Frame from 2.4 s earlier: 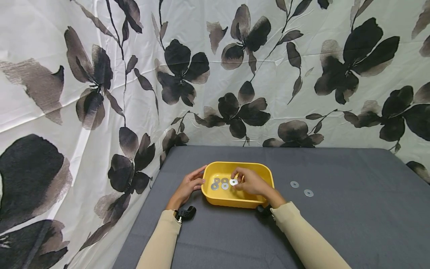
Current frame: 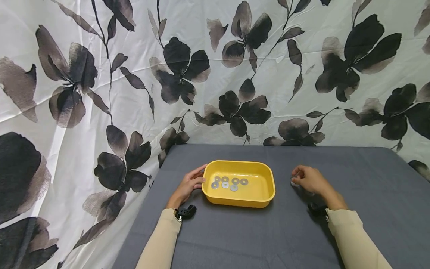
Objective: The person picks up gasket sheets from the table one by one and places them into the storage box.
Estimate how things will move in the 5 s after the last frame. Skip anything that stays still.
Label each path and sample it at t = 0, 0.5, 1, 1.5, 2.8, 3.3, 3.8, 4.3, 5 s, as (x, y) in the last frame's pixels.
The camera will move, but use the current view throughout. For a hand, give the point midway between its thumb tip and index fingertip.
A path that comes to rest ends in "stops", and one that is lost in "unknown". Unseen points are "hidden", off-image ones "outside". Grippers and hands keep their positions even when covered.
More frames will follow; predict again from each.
silver metal washer: (294, 183) (295, 183) (295, 182) (291, 176) (282, 174) (279, 174) (272, 174) (263, 176) (243, 180)
right hand: (297, 179) (302, 183) (301, 182) (294, 177) (286, 176) (283, 175) (277, 175) (267, 178) (247, 184)

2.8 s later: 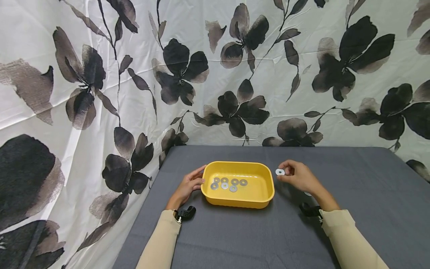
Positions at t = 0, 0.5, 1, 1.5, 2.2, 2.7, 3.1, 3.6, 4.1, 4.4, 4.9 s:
silver metal washer: (280, 172) (277, 171) (270, 171) (261, 173) (241, 178) (231, 183) (225, 186) (220, 187) (218, 188) (220, 193) (220, 193)
right hand: (284, 174) (281, 173) (275, 173) (266, 176) (246, 181) (235, 185) (229, 188) (224, 190) (222, 191) (225, 187) (244, 180)

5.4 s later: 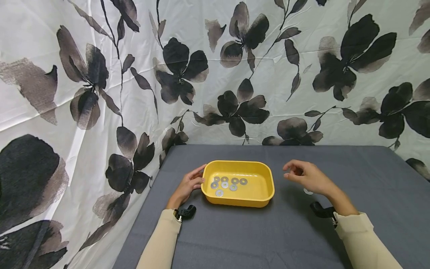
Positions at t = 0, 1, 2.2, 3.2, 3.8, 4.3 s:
silver metal washer: (308, 191) (308, 190) (305, 178) (291, 176) (286, 176) (278, 174)
right hand: (289, 174) (314, 191) (308, 181) (294, 179) (289, 178) (281, 177)

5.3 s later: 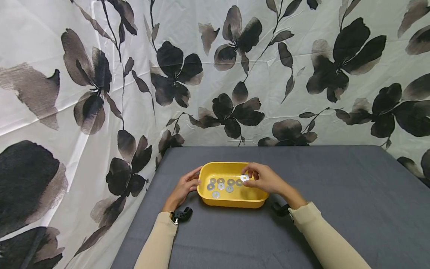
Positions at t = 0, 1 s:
silver metal washer: (245, 178) (234, 195)
right hand: (248, 181) (238, 198)

